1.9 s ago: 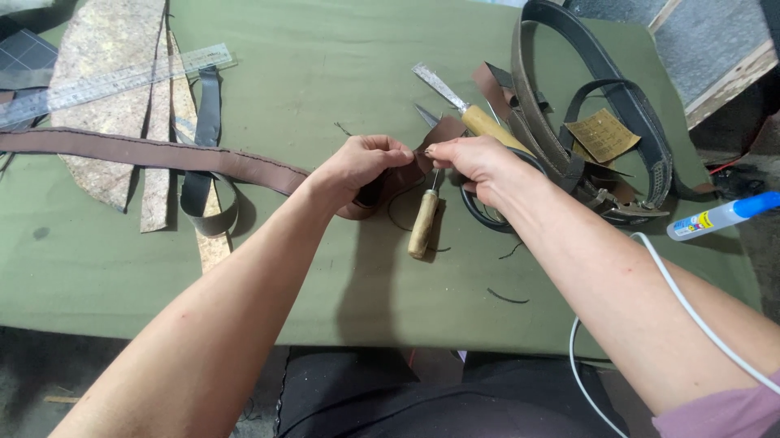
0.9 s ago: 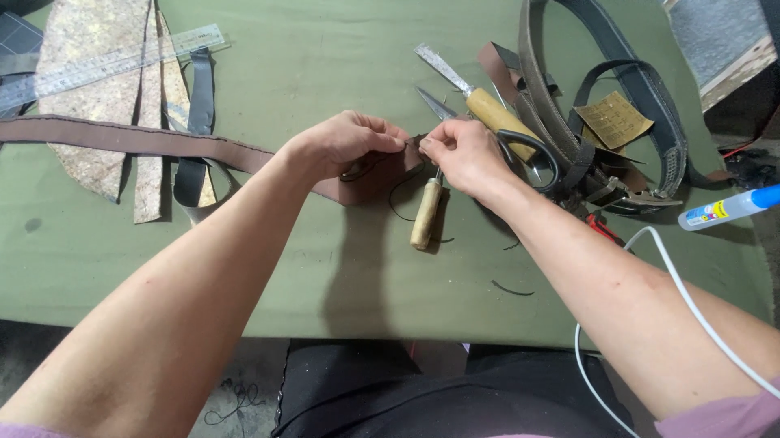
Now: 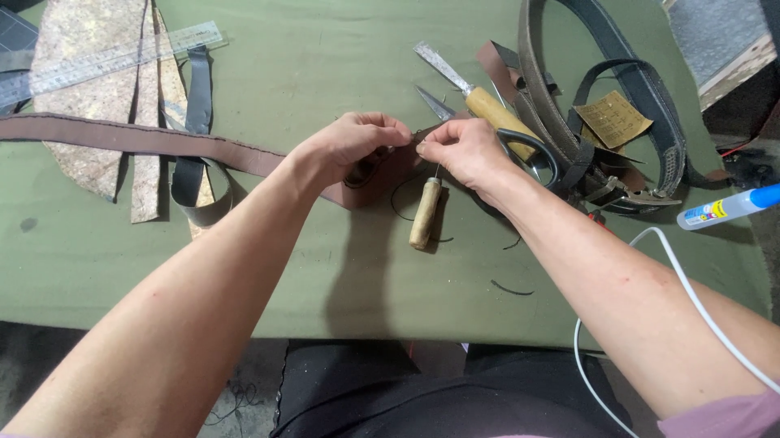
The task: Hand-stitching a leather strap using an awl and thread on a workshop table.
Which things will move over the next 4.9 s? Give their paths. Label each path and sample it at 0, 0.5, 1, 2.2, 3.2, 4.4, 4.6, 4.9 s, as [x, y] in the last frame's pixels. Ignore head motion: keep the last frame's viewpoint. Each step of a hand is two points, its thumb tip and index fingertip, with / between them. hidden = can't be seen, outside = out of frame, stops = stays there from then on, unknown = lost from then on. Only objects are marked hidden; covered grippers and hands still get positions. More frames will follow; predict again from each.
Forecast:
black stitching thread: [392, 198] [395, 204] [397, 205] [400, 207] [400, 208] [432, 148] [427, 147] [423, 147]
left hand: [404, 144]/[407, 138] [424, 149]/[431, 137] [419, 152]/[418, 147] [419, 148]/[420, 141] [421, 154]/[420, 146] [425, 153]/[422, 148] [422, 155]/[421, 149] [411, 153]/[417, 136]
right hand: [422, 149]/[423, 146] [423, 151]/[427, 149] [429, 148]/[429, 145] [429, 135]/[421, 147] [428, 150]/[429, 155] [466, 126]/[452, 116] [436, 159]/[436, 140] [430, 159]/[426, 149]

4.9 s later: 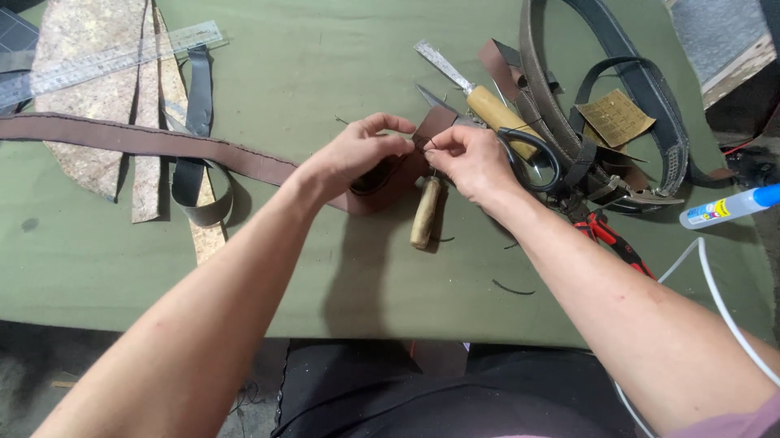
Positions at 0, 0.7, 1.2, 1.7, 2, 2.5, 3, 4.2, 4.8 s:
long brown leather strap: [250, 164] [252, 165] [244, 162] [234, 159] [232, 157] [237, 158] [243, 163] stops
black stitching thread: [422, 145] [411, 154] [398, 150] [388, 124] [390, 121] [396, 115] [396, 115] [396, 115] [406, 123]
left hand: [410, 152]/[416, 134] [403, 167]/[418, 155] [385, 142]/[389, 136] [377, 120]/[373, 121] [370, 113]/[363, 115] [406, 167]/[384, 168] [394, 170]/[396, 165] [408, 170]/[417, 161] [402, 172]/[406, 152]
right hand: [429, 157]/[425, 147] [416, 175]/[424, 145] [409, 183]/[418, 153] [404, 159]/[418, 158] [420, 164]/[415, 155] [433, 161]/[420, 150] [428, 150]/[427, 146] [425, 112]/[424, 148] [423, 140]/[428, 143]

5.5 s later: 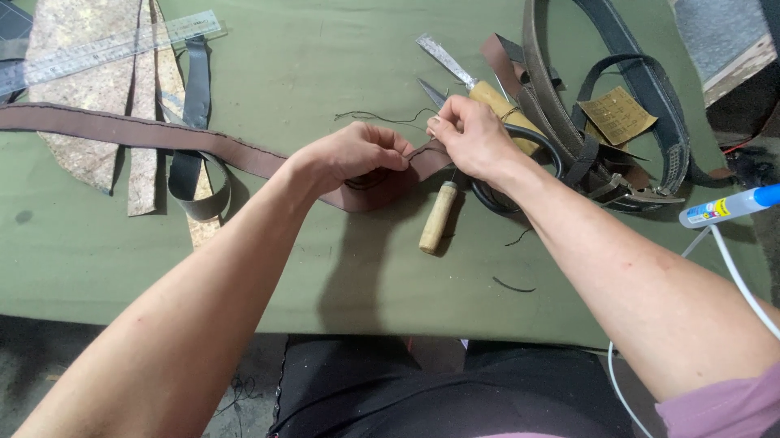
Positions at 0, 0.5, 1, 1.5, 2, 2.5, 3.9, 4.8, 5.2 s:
long brown leather strap: [246, 158] [248, 159] [244, 157] [246, 158] [246, 158] [249, 159] [249, 157] [248, 158] [270, 169]
black stitching thread: [412, 119] [416, 123] [410, 117] [413, 109] [429, 104] [418, 113] [417, 114] [411, 122] [411, 122]
left hand: [407, 166]/[415, 162] [412, 165]/[415, 170] [409, 155]/[408, 163] [426, 152]/[417, 154] [437, 145]/[431, 142] [411, 152]/[410, 154] [412, 159]/[425, 158] [408, 167]/[417, 162] [365, 179]/[368, 166]
right hand: [433, 123]/[430, 131] [439, 125]/[443, 139] [434, 116]/[435, 130] [437, 112]/[436, 125] [445, 111]/[444, 122] [443, 121]/[453, 113] [442, 128]/[431, 141] [423, 141]/[430, 130] [465, 137]/[458, 131]

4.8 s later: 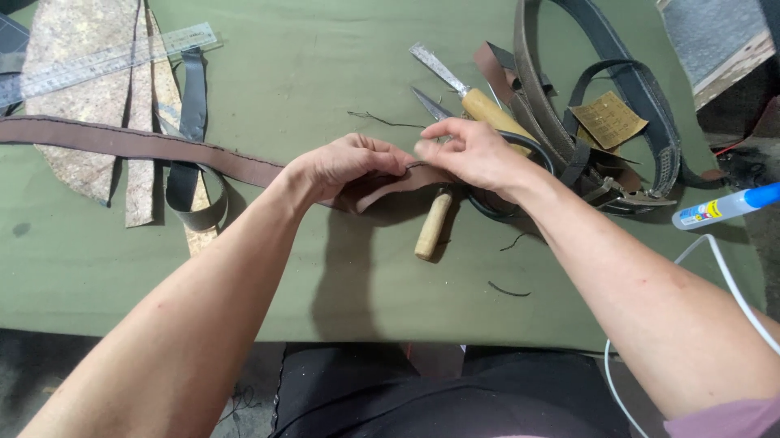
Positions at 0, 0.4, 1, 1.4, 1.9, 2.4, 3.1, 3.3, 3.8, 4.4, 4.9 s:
long brown leather strap: [245, 168] [267, 178] [246, 110] [250, 160] [241, 157] [230, 155] [227, 157] [238, 157] [256, 157] stops
black stitching thread: [407, 125] [407, 125] [407, 125] [407, 125] [407, 125] [407, 125] [407, 125] [407, 125] [407, 125] [407, 125] [441, 144]
left hand: [404, 175]/[413, 170] [361, 187]/[364, 174] [199, 70]/[156, 96] [238, 115]/[236, 98] [361, 166]/[358, 154] [356, 159]/[354, 152] [354, 149]/[353, 146] [363, 145]/[365, 135] [402, 166]/[401, 162] [410, 165]/[412, 159] [403, 148]/[405, 149]
right hand: [418, 149]/[425, 138] [460, 144]/[453, 139] [428, 147]/[431, 157] [423, 163]/[419, 170] [420, 168]/[418, 169] [422, 168]/[420, 169] [425, 172]/[420, 170] [426, 176]/[419, 168] [429, 173]/[421, 156] [436, 162]/[424, 142] [474, 109]/[461, 128]

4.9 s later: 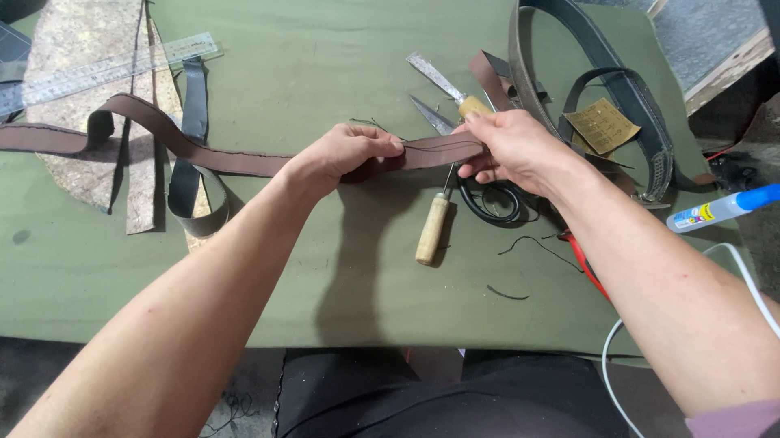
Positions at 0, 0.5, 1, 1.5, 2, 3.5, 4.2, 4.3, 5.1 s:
black-handled scissors: [473, 183] [473, 183] [473, 183] [473, 183] [473, 183] [473, 183] [473, 183] [473, 183] [486, 143]
black stitching thread: [439, 146] [438, 143] [457, 140] [464, 156] [425, 180] [423, 205] stops
left hand: [401, 151]/[403, 152] [401, 157]/[403, 153] [402, 155]/[400, 153] [399, 155]/[401, 151] [381, 154]/[400, 144] [409, 169]/[411, 162] [405, 159]/[404, 156] [400, 158]/[402, 156] [398, 156]/[401, 156]
right hand: [470, 114]/[458, 132] [478, 130]/[474, 138] [486, 127]/[490, 139] [495, 127]/[492, 139] [463, 172]/[456, 185] [434, 150]/[425, 150] [474, 138]/[464, 133] [486, 153]/[481, 151] [488, 180]/[510, 133]

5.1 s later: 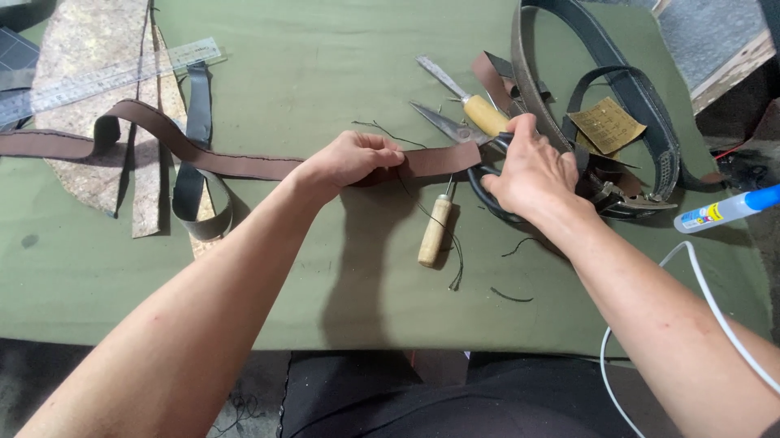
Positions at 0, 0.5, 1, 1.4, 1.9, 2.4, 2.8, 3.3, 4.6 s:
wooden-handled awl: [436, 224] [436, 224] [436, 224] [436, 224] [454, 214] [468, 182] [458, 191] [478, 184] [475, 200]
black-handled scissors: [486, 146] [499, 125] [491, 142] stops
black stitching thread: [422, 208] [422, 208] [422, 208] [422, 208] [436, 204] [437, 206] [433, 214] [446, 209] [466, 213]
right hand: [491, 182]/[513, 134] [509, 162]/[529, 109] [500, 169]/[494, 170] [482, 176]/[485, 178] [468, 178]/[461, 186] [453, 132]/[444, 134] [407, 165]/[411, 149] [442, 149]/[438, 157] [436, 181]/[419, 154]

